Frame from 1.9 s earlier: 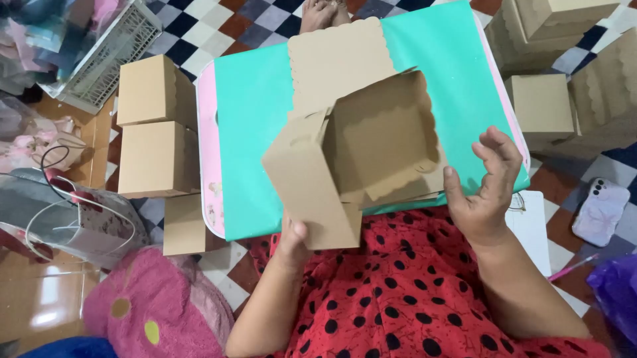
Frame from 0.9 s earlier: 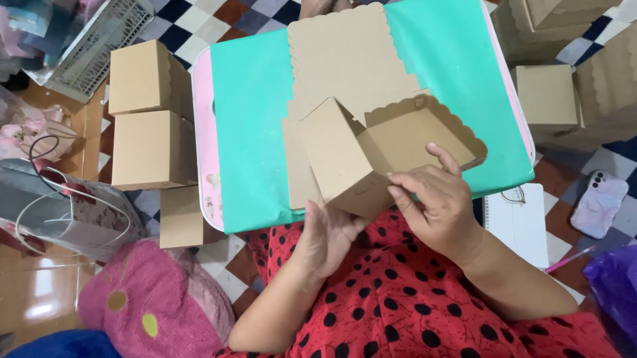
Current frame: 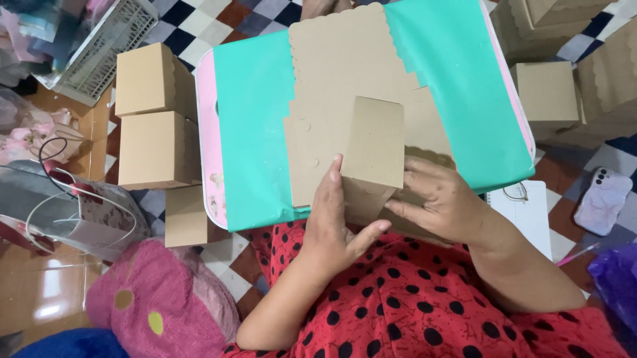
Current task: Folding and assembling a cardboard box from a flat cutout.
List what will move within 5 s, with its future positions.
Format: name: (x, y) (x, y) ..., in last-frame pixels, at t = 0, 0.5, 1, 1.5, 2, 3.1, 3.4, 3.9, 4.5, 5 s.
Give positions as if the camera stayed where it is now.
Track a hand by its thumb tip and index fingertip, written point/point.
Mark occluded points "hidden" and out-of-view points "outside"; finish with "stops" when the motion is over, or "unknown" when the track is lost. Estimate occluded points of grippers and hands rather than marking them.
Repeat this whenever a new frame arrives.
partly folded brown cardboard box with scalloped lid: (386, 167) (393, 156) (389, 161) (390, 163) (389, 159) (392, 156) (391, 153) stops
left hand: (389, 222)/(332, 167) (378, 202)/(367, 188) (357, 198)/(361, 185) (360, 195)/(358, 185) (362, 195)/(351, 181) (349, 184)/(349, 182) stops
right hand: (381, 199)/(377, 185) (363, 184)/(380, 192) (366, 193)/(376, 197) (367, 196)/(370, 190) (365, 189)/(370, 194) (361, 185)/(365, 189) (361, 181)/(365, 185) (364, 172)/(370, 180) (358, 180)/(370, 183) (361, 176)/(370, 182)

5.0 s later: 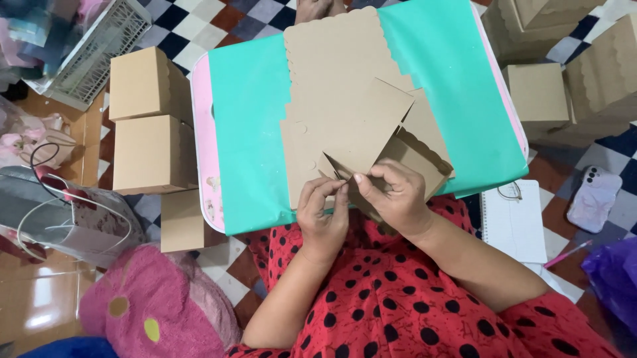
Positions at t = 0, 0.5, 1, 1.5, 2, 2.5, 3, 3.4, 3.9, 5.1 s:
partly folded brown cardboard box with scalloped lid: (384, 149) (384, 150) (373, 145) (382, 166) (393, 195) (400, 192) (396, 202) (396, 203) (396, 197) (393, 203)
left hand: (343, 184)/(343, 183) (342, 186)/(339, 186) (342, 184)/(321, 179) (323, 185)/(325, 184) (335, 183)/(337, 186) (346, 196)/(342, 185) (361, 206)/(362, 199) (361, 200)/(361, 201) (360, 201)/(360, 203) (358, 211)/(356, 206)
right hand: (357, 176)/(366, 182) (361, 173)/(368, 179) (347, 199)/(351, 177) (336, 198)/(345, 179) (356, 197)/(359, 179) (380, 199)/(379, 186) (369, 213)/(378, 191) (378, 206)/(386, 201) (369, 202)/(378, 197) (369, 208)/(375, 193)

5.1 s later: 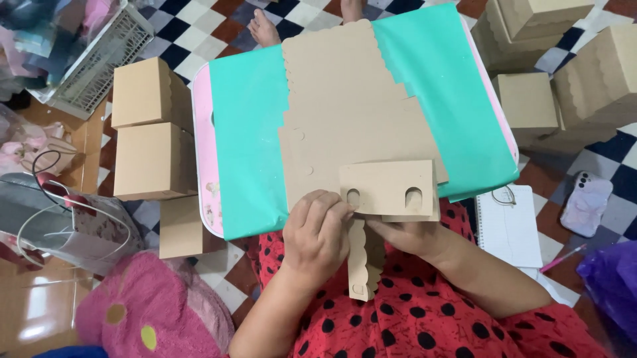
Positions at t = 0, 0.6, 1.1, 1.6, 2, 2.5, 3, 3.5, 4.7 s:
partly folded brown cardboard box with scalloped lid: (384, 204) (388, 195) (382, 195) (370, 191) (349, 195) (352, 200) (366, 176) (347, 185) (323, 183)
left hand: (350, 211)/(349, 207) (348, 203)/(348, 199) (329, 196)/(333, 192) (303, 188)/(305, 184) (268, 191)/(267, 186) (247, 180)/(250, 178) (274, 177)/(272, 175) (291, 164)/(286, 167) (358, 203)/(359, 204)
right hand: (362, 210)/(367, 195) (367, 202)/(369, 182) (343, 191)/(350, 178) (354, 215)/(354, 187) (374, 196)/(379, 167) (401, 186)/(417, 123) (422, 168)/(429, 164) (385, 196)/(398, 169) (361, 200)/(374, 164)

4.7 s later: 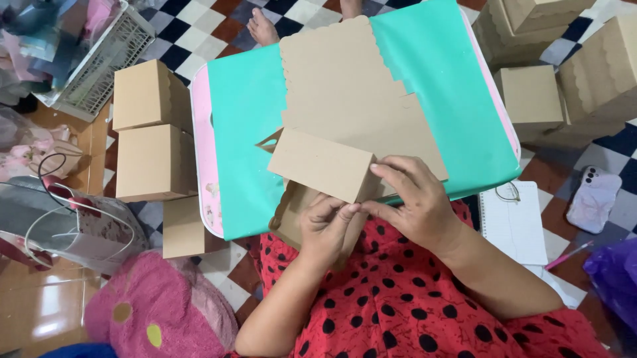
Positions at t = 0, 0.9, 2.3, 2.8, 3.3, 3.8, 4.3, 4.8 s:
partly folded brown cardboard box with scalloped lid: (320, 184) (319, 165) (323, 163) stops
left hand: (356, 203)/(358, 205) (356, 180)/(357, 179) (354, 185)/(354, 190) (357, 184)/(355, 193) (355, 184)/(353, 194) (355, 186)/(355, 197) stops
right hand: (358, 201)/(371, 165) (366, 176)/(370, 180) (369, 184)/(374, 189) (365, 185)/(376, 189) (368, 186)/(374, 195) (366, 192)/(375, 199) (371, 194)/(379, 201) (372, 195)/(383, 201)

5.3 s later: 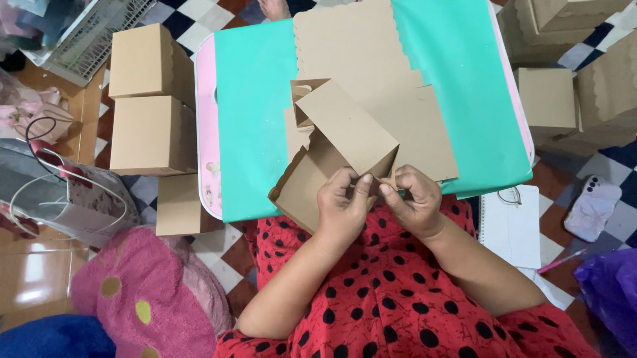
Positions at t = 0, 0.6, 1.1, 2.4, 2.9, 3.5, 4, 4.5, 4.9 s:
partly folded brown cardboard box with scalloped lid: (334, 147) (339, 143) (327, 141) (304, 166) (313, 176) stops
left hand: (364, 177)/(364, 190) (379, 201)/(370, 193) (376, 186)/(363, 186) (353, 186)/(348, 189) (362, 194)/(357, 178) (354, 183)/(355, 180) (360, 183)/(357, 178) (356, 183)/(350, 178) (358, 180)/(352, 175)
right hand: (383, 185)/(388, 189) (396, 177)/(394, 163) (374, 174)/(377, 152) (356, 202)/(358, 163) (359, 183)/(361, 171) (356, 183)/(364, 181) (360, 177)/(372, 184) stops

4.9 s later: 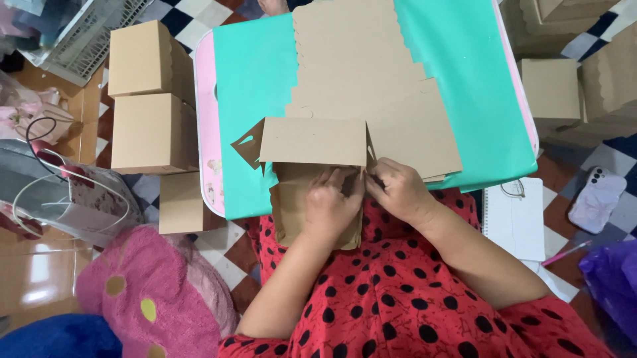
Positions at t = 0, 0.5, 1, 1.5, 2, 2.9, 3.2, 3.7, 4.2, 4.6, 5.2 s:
partly folded brown cardboard box with scalloped lid: (315, 173) (313, 173) (312, 172) (311, 171) (310, 173) (313, 174) (314, 174) (319, 155) (320, 150) (324, 158) (353, 94)
left hand: (360, 177)/(354, 171) (360, 174)/(347, 173) (363, 176)/(340, 157) (360, 179)/(334, 159) (358, 178)/(335, 159) (354, 175)/(338, 169) (347, 177)/(337, 172) (381, 196)/(371, 172) (373, 211)/(359, 170) (290, 183)/(281, 182) (304, 127)/(301, 118)
right hand: (362, 176)/(372, 180) (358, 178)/(367, 178) (360, 177)/(366, 175) (361, 174)/(367, 175) (362, 175)/(369, 177) (364, 172)/(375, 181) (369, 166)/(375, 176) (390, 142)/(392, 146) (393, 132)/(393, 128) (368, 167)/(382, 167) (423, 94)/(427, 79)

